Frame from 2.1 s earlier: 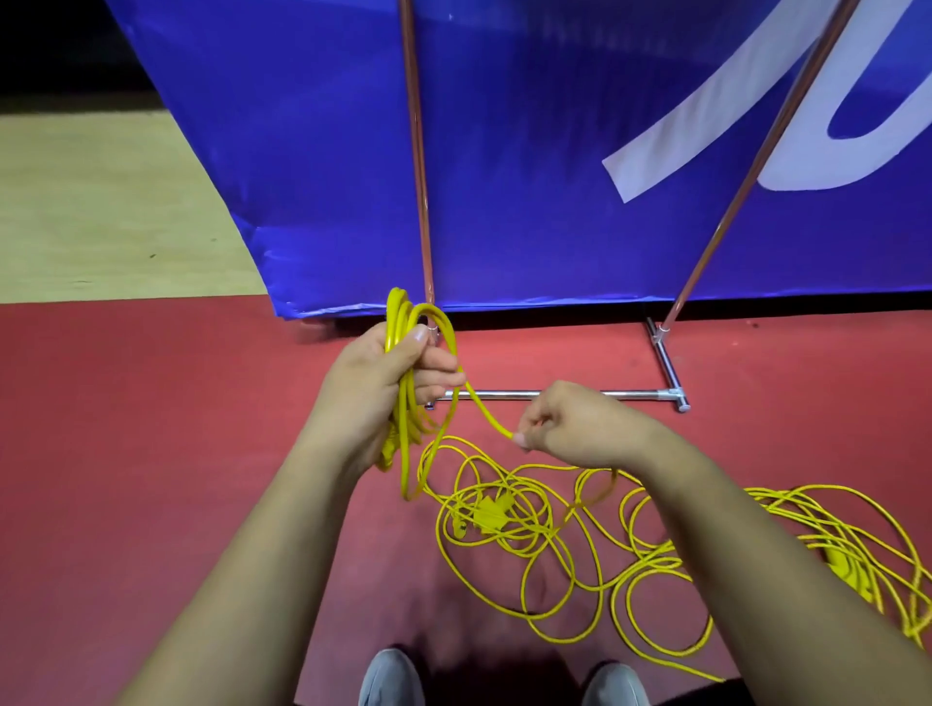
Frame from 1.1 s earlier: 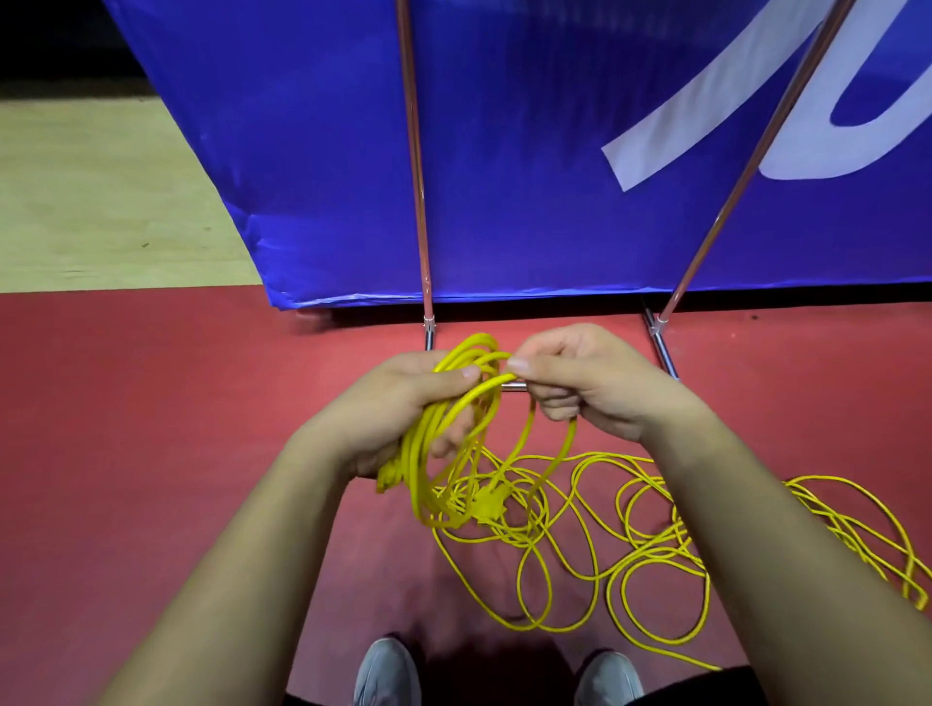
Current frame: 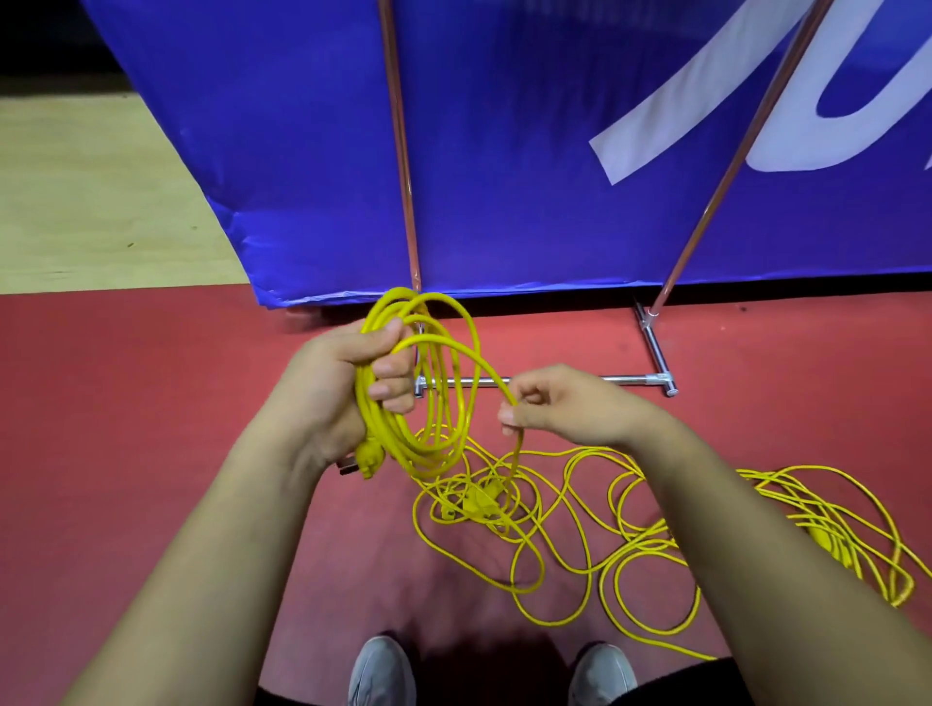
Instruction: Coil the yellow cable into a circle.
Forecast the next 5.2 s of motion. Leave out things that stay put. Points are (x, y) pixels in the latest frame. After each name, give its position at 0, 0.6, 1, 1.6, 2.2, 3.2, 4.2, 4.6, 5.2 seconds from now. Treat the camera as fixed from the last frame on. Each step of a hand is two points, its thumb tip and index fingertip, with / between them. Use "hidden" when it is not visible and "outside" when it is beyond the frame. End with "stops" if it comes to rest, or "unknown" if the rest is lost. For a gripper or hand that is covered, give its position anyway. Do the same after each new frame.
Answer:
yellow cable: (382, 415) (385, 429) (376, 430) (383, 443) (401, 444) (372, 313) (384, 423) (382, 432) (374, 422)
left hand: (410, 327)/(408, 340) (438, 395)/(456, 407) (420, 351)/(421, 368) (446, 379)/(454, 395) (443, 342)/(456, 361) (406, 311)/(416, 319) (434, 380)/(447, 383) (426, 343)/(436, 372) (418, 376)/(418, 385)
right hand: (497, 416)/(512, 425) (467, 384)/(470, 394) (497, 405)/(511, 420) (472, 378)/(479, 385) (511, 360)/(513, 366) (456, 418)/(462, 438) (479, 349)/(479, 366) (464, 345)/(478, 376) (534, 309)/(533, 334)

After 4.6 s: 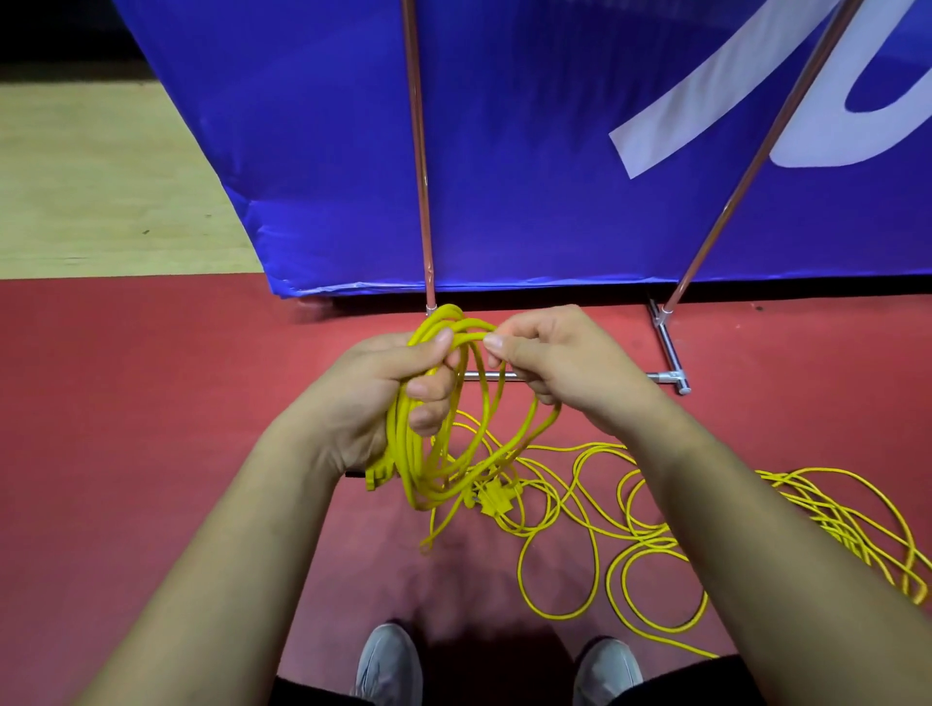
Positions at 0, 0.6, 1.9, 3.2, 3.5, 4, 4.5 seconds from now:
yellow cable: (403, 422) (394, 412) (358, 382) (380, 396) (404, 415) (409, 426) (389, 414)
left hand: (450, 333)/(459, 363) (441, 366)/(440, 376) (380, 285)/(383, 312) (422, 329)/(435, 343) (452, 371)/(473, 378) (471, 363)/(473, 382) (447, 378)/(437, 379)
right hand: (485, 337)/(500, 368) (557, 303)/(555, 328) (528, 339)/(526, 359) (537, 383)/(540, 383) (535, 333)/(531, 351) (472, 360)/(491, 382) (553, 344)/(548, 352)

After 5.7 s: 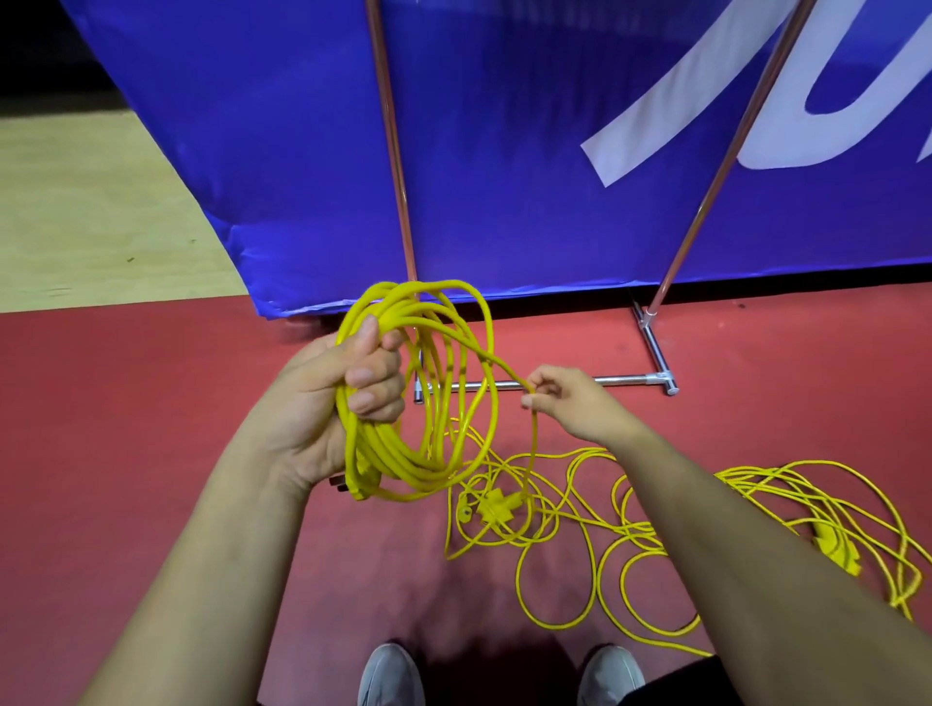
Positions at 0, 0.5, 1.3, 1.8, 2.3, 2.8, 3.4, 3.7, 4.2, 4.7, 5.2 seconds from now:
yellow cable: (373, 434) (366, 394) (377, 394) (358, 393) (357, 383) (397, 418) (393, 429) (377, 424) (375, 429) (376, 425) (392, 439)
left hand: (392, 321)/(408, 342) (388, 327)/(392, 329) (409, 341)/(422, 334) (373, 326)/(370, 329) (372, 319)/(382, 318) (438, 370)/(446, 389) (427, 373)/(453, 385) (422, 360)/(429, 370) (420, 382)/(430, 396) (414, 358)/(424, 366) (442, 397)/(449, 396)
right hand: (522, 404)/(529, 400) (521, 334)/(519, 351) (492, 400)/(509, 428) (512, 325)/(494, 339) (514, 382)/(513, 394) (493, 398)/(494, 403) (477, 356)/(488, 377) (468, 364)/(488, 383) (521, 355)/(512, 351) (494, 387)/(498, 390) (492, 350)/(478, 339)

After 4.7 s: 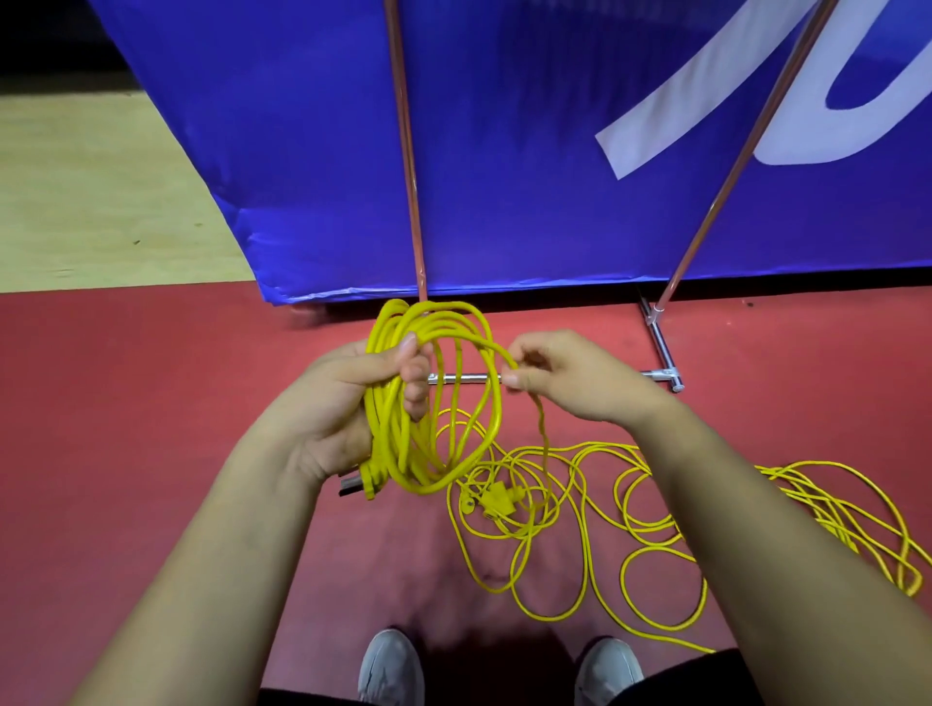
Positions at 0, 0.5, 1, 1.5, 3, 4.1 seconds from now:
yellow cable: (387, 410) (403, 425) (394, 414) (375, 361) (385, 418) (382, 424)
left hand: (430, 343)/(438, 352) (456, 384)/(462, 383) (428, 356)/(440, 361) (378, 290)/(389, 288) (424, 371)/(440, 370) (432, 365)/(440, 376)
right hand: (505, 376)/(509, 380) (504, 339)/(490, 328) (505, 362)/(509, 366) (527, 411)/(534, 409) (455, 340)/(450, 341) (471, 343)/(473, 339)

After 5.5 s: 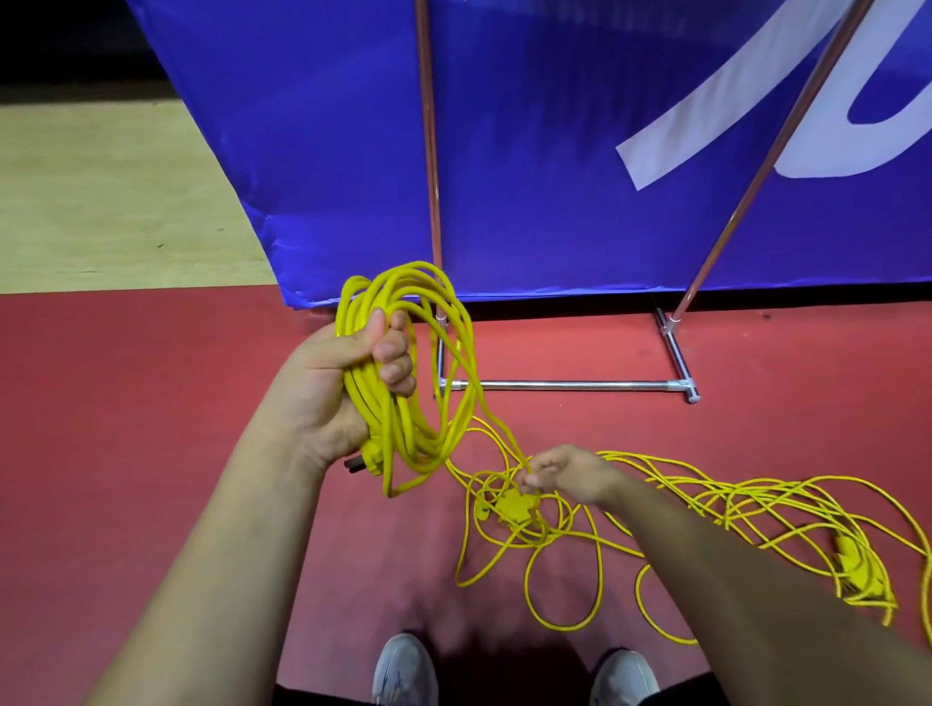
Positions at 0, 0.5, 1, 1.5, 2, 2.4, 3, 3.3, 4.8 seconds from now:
yellow cable: (382, 400) (371, 379) (398, 404) (403, 404) (387, 377) (420, 424) (416, 430) (420, 431) (417, 451)
left hand: (398, 316)/(405, 322) (389, 316)/(390, 321) (438, 345)/(443, 351) (438, 350)/(441, 352) (399, 306)/(403, 311) (475, 390)/(469, 404) (453, 390)/(478, 396) (458, 380)/(483, 397) (477, 364)/(470, 384)
right hand: (509, 480)/(530, 497) (564, 289)/(546, 300) (538, 338)/(530, 347) (554, 320)/(547, 324) (507, 415)/(518, 420) (500, 378)/(499, 383) (539, 343)/(540, 362) (532, 366)/(556, 391) (503, 393)/(515, 388)

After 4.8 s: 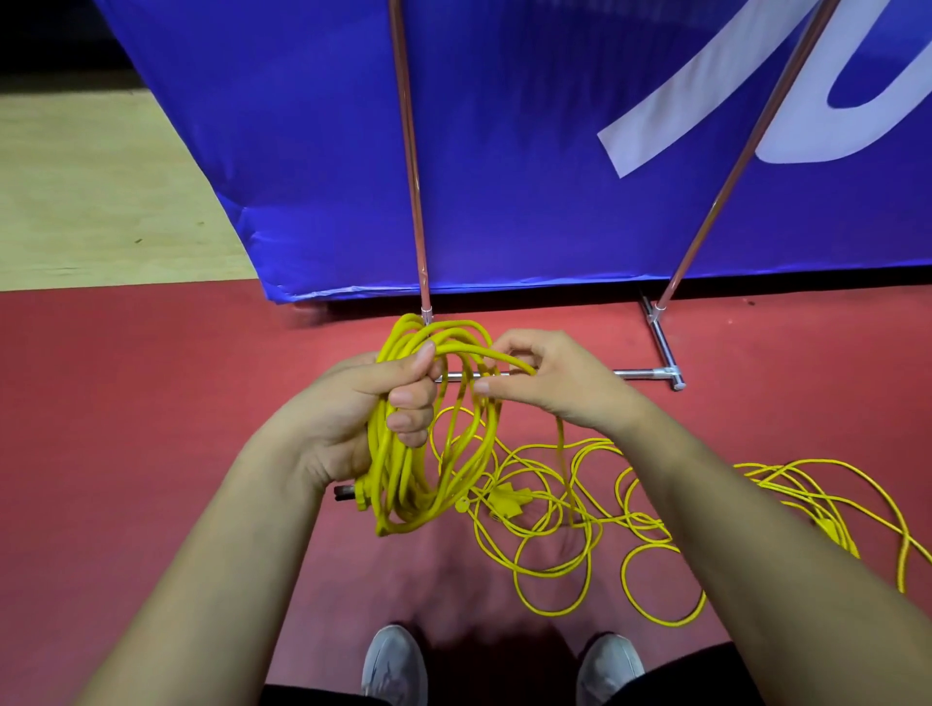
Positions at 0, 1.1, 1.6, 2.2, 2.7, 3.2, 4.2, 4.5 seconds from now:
yellow cable: (387, 444) (379, 440) (359, 379) (395, 406) (376, 391) (401, 425) (391, 426) (374, 412)
left hand: (443, 355)/(438, 375) (441, 379)/(451, 394) (359, 299)/(380, 308) (438, 362)/(449, 362) (407, 329)/(428, 337) (455, 383)/(457, 389) (446, 376)/(447, 375) (415, 357)/(417, 355)
right hand: (477, 384)/(490, 379) (494, 369)/(495, 362) (532, 433)/(546, 428) (481, 405)/(493, 421) (526, 359)/(522, 354) (473, 356)/(477, 365) (472, 351)/(466, 345) (523, 374)/(520, 374)

